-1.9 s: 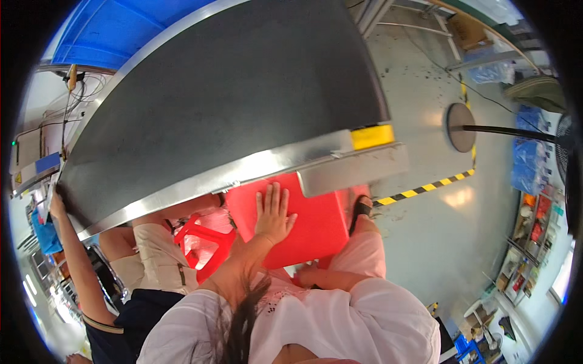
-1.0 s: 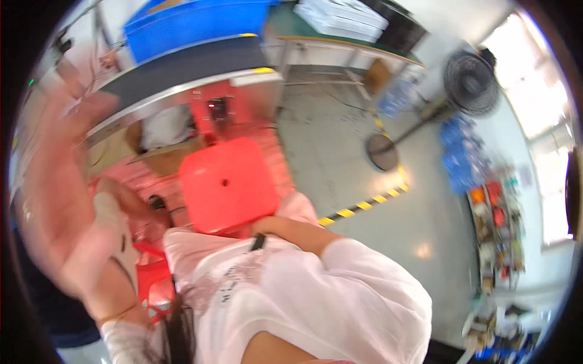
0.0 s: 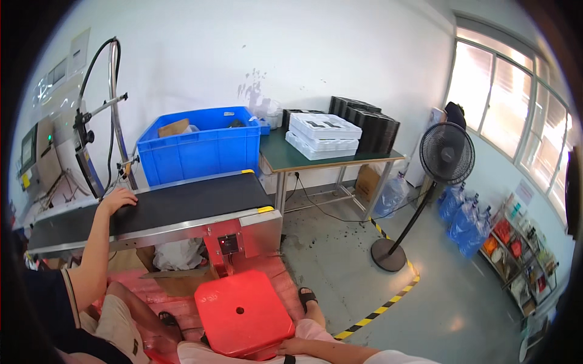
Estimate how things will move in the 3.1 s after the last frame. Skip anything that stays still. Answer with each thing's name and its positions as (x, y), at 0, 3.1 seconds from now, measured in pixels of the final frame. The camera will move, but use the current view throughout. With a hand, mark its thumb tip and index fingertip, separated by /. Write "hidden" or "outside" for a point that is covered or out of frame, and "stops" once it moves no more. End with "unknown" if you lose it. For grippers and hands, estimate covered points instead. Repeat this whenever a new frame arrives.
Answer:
left hand: (57, 113)/(48, 112) (73, 343)/(59, 320)
right hand: (276, 353)/(281, 352) (280, 275)/(275, 261)

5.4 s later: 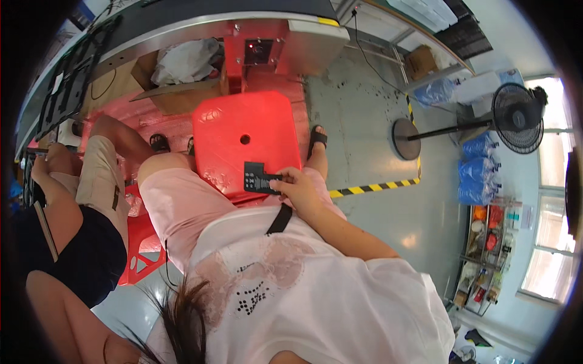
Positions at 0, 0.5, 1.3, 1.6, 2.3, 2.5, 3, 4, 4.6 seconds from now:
black plastic tray with white label: (73, 75) (73, 75) (73, 75) (73, 75) (168, 21) (161, 43) (156, 83) (293, 16) outside
flat black battery: (261, 180) (265, 8) outside outside (175, 28) (161, 74) (231, 114) (381, 47) hidden
flat black battery: hidden outside outside outside (201, 41) (185, 78) (189, 109) (282, 39) hidden
right hand: (271, 184)/(274, 178) (311, 14)/(308, 13) outside outside (222, 48)/(193, 18) (210, 85)/(182, 54) (290, 112)/(250, 63) (385, 97)/(376, 81) outside

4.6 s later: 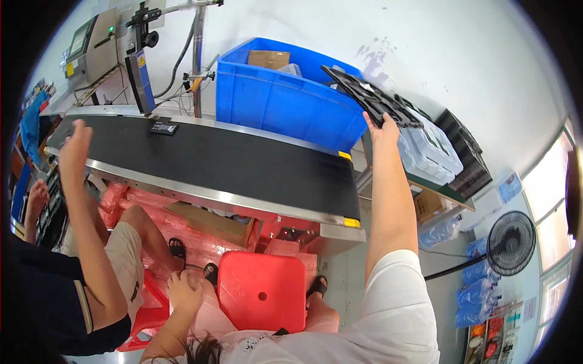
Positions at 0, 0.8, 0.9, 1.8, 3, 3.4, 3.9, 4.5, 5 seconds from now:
stack of flat black batteries: (164, 128) (164, 128) (164, 128) (276, 147) (284, 243) (278, 286) (258, 176) (258, 155) (287, 162)
right hand: (385, 112)/(381, 111) (355, 135)/(342, 142) (323, 161)/(315, 169) (282, 153)/(282, 149) (299, 237)/(285, 218) (291, 286)/(266, 286) (236, 197)/(239, 157) (243, 164)/(244, 141) (277, 165)/(285, 140)

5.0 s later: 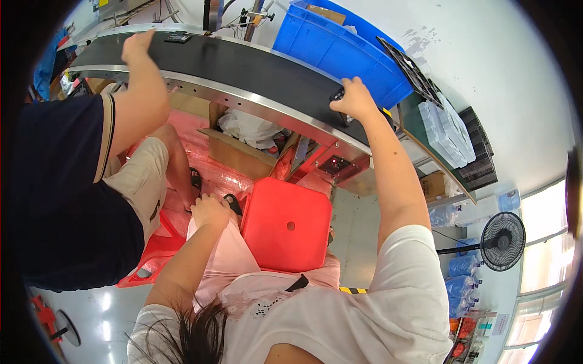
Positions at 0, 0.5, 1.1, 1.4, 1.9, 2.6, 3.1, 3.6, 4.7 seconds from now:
stack of flat black batteries: (340, 103) (369, 113) (371, 87) (321, 44) (288, 61) (327, 71) (342, 93) (322, 56) (334, 88)
right hand: (335, 102)/(344, 84) (364, 108)/(376, 100) (363, 86)/(383, 64) (313, 50)/(327, 22) (283, 64)/(285, 51) (321, 72)/(326, 54) (334, 91)/(343, 80) (312, 59)/(322, 29) (329, 87)/(327, 66)

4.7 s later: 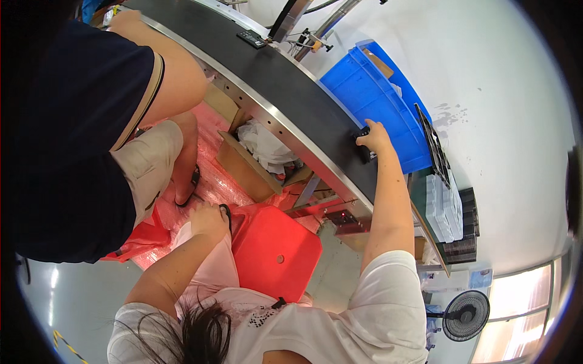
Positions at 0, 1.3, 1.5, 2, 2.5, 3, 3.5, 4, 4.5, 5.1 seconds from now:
black plastic tray: hidden (223, 92) (223, 92) (223, 92) (223, 92) (223, 92) (223, 92) (223, 92) (223, 92) (317, 150)
stack of flat black batteries: (363, 144) (397, 153) (375, 118) (350, 125) (352, 114) (333, 107) (366, 145) (418, 205) (412, 197) (418, 199)
right hand: (359, 142)/(364, 120) (392, 146)/(410, 135) (369, 117)/(387, 91) (346, 127)/(344, 101) (348, 117)/(356, 95) (329, 111)/(332, 90) (363, 148)/(372, 135) (416, 202)/(425, 199) (409, 188)/(426, 188) (371, 219)/(354, 217)

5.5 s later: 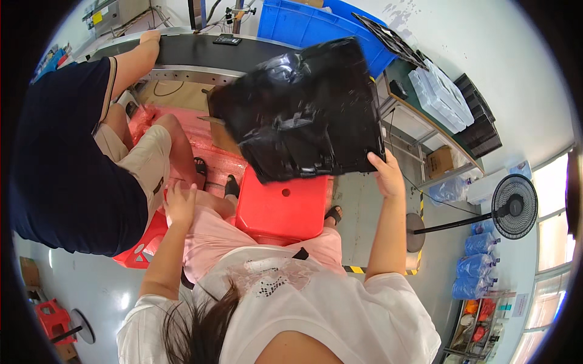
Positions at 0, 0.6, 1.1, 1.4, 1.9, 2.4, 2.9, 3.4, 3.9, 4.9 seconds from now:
black plastic tray: (301, 114) (285, 199) (282, 199) (283, 197) stops
flat black battery: (227, 40) (227, 40) (227, 40) (227, 40) (332, 67) (364, 76) (305, 172) (302, 169) (309, 169) (308, 147)
flat black battery: hidden (193, 42) (193, 42) (193, 42) (193, 42) (270, 48) (292, 61) (271, 155) (270, 158) (276, 143)
flat black battery: hidden hidden hidden hidden (238, 37) (238, 37) (238, 37) (238, 37) (238, 37) (321, 59)
left hand: (197, 188)/(186, 180) (247, 192)/(240, 190) (247, 191)/(237, 187) (261, 205)/(254, 183) (258, 106)/(259, 87) (254, 49)/(266, 43) (282, 52)/(288, 48) (271, 153)/(269, 149) (270, 180)/(273, 164) (244, 66)/(249, 58)
right hand: (369, 152)/(366, 142) (306, 206)/(323, 187) (310, 211)/(317, 200) (321, 97)/(319, 98) (336, 79)/(349, 77) (358, 83)/(370, 82) (303, 173)/(299, 168) (306, 170)/(308, 159) (299, 182)/(304, 170) (327, 72)/(337, 66)

